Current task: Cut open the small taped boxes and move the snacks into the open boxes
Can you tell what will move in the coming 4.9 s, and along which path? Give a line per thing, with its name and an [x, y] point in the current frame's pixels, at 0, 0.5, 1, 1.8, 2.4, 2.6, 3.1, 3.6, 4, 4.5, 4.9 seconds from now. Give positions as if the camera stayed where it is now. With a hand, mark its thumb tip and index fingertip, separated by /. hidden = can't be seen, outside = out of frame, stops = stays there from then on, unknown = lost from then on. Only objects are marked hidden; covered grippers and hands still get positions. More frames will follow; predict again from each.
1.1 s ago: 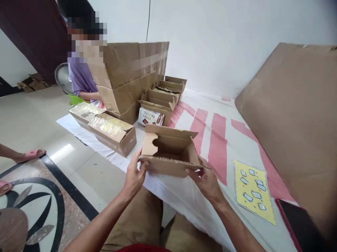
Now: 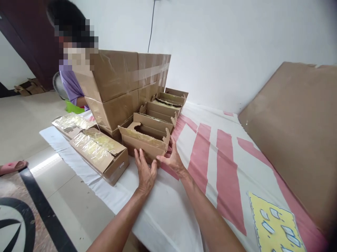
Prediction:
small open cardboard box: [145, 142] [153, 125] [157, 120] [154, 122] stops
small box with yellowish tape: [100, 153] [100, 153] [100, 153] [134, 180] [182, 203] [183, 207] [182, 204] [181, 203] [183, 204] [181, 203] [181, 208]
green utility knife: hidden hidden hidden outside outside outside [175, 196] [175, 199] [197, 212] outside outside
left hand: [153, 159]/[141, 148] [159, 138]/[150, 130] [167, 137]/[159, 127] [93, 194]/[83, 174] [146, 186]/[148, 169] [151, 181]/[157, 172] [150, 181]/[158, 173] [149, 182]/[157, 174] [150, 183]/[159, 175] [151, 183]/[156, 172] [149, 203]/[148, 193]

